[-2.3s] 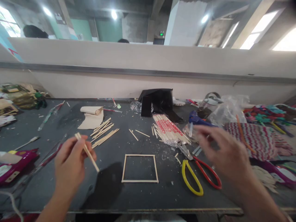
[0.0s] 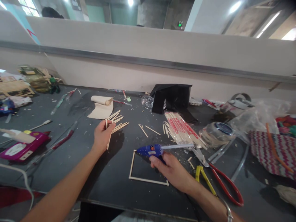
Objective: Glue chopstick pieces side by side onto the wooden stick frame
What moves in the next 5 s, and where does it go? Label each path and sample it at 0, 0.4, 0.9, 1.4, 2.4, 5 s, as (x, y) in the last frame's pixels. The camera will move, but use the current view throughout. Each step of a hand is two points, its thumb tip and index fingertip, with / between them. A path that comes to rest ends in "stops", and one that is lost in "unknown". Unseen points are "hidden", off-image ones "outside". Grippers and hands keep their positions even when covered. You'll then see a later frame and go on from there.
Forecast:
blue hot glue gun: (152, 152) (151, 151) (151, 152) (151, 152) (151, 152) (190, 164)
right hand: (151, 156)/(154, 167) (151, 156)/(154, 167) (152, 156)/(154, 167) (151, 156)/(155, 168) (151, 156)/(154, 167) (188, 170)/(190, 183)

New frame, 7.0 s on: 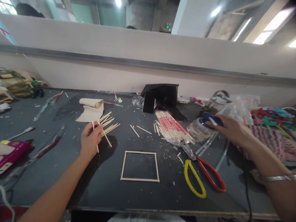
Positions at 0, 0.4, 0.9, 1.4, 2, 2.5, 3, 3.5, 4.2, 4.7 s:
wooden chopstick piece: (105, 134) (114, 130) (126, 136) (144, 168) (138, 154) stops
wooden chopstick piece: (96, 137) (95, 137) (101, 144) (113, 184) (115, 146) (116, 148) (118, 149) stops
left hand: (105, 125)/(101, 127) (106, 128)/(103, 128) (114, 130)/(116, 132) (128, 163)/(132, 162) (121, 149)/(122, 150) (122, 151)/(124, 153) (124, 152)/(124, 155) (124, 152)/(123, 155) (124, 152)/(123, 156) (123, 151)/(125, 154)
right hand: (208, 119)/(212, 118) (207, 126)/(212, 118) (211, 124)/(217, 117) (165, 174)/(159, 171) (155, 155)/(155, 158) (154, 155)/(155, 158) (157, 154)/(156, 155) (161, 156)/(159, 157) (158, 153)/(157, 156) (158, 153)/(157, 157)

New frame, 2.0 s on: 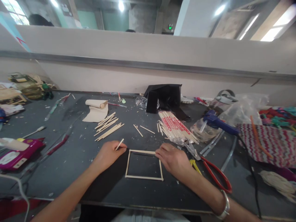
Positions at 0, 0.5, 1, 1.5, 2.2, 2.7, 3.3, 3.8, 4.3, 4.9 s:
wooden chopstick piece: (119, 145) (120, 146) (122, 147) (122, 148) (123, 148) (124, 149) (127, 148) (131, 150) (131, 149) (106, 156)
left hand: (125, 147)/(126, 149) (126, 149)/(127, 151) (128, 151)/(128, 153) (128, 150)/(127, 153) (128, 150)/(127, 155) (127, 150)/(129, 153) (133, 150)/(133, 149) (135, 151)/(135, 153) (134, 151)/(135, 154) (109, 134)/(120, 139)
right hand: (158, 154)/(159, 156) (158, 154)/(158, 157) (160, 152)/(159, 154) (164, 155)/(162, 156) (161, 152)/(160, 155) (161, 152)/(160, 156) (161, 151)/(157, 150) (154, 152)/(155, 156) (154, 152)/(155, 156) (155, 161)/(150, 162)

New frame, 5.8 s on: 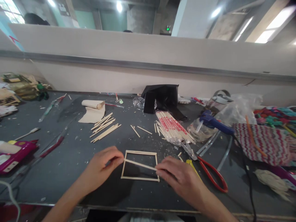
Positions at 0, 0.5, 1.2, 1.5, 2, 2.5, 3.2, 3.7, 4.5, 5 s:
blue hot glue gun: (214, 122) (223, 125) (237, 129) (184, 163) (181, 165) stops
wooden chopstick piece: (141, 165) (126, 125) (127, 127) stops
left hand: (121, 156)/(122, 161) (116, 131)/(118, 135) (117, 133)/(118, 137) stops

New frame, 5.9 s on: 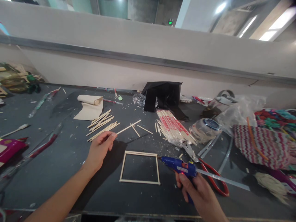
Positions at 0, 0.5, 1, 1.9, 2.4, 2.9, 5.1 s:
blue hot glue gun: (181, 166) (187, 165) (150, 160) (142, 157) (142, 156) hidden (219, 113)
wooden chopstick piece: (127, 128) (127, 128) (127, 128) (128, 128) (128, 128) (128, 129) (134, 134)
right hand: (180, 174)/(177, 181) (184, 173)/(182, 180) (150, 168)/(149, 168) (143, 164)/(141, 164) (143, 163)/(141, 161) unknown

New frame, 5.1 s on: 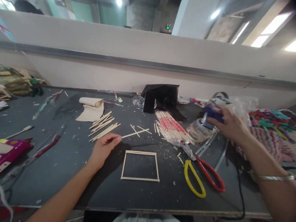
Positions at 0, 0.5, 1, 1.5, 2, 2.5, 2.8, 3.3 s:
blue hot glue gun: (214, 113) (208, 119) (209, 121) stops
wooden chopstick piece: (134, 134) (141, 150) (143, 156) stops
left hand: (121, 137)/(121, 139) (126, 148)/(127, 149) (128, 155)/(129, 156) (127, 155)/(128, 154) (122, 155)/(125, 155) (124, 153)/(125, 156) (124, 153)/(125, 156) (127, 155)/(128, 149)
right hand: (206, 115)/(214, 105) (202, 119)/(208, 110) (167, 158)/(161, 153) (159, 158)/(156, 160) (157, 157)/(153, 158) (157, 158)/(154, 156) (158, 157)/(155, 154) (158, 158)/(155, 153)

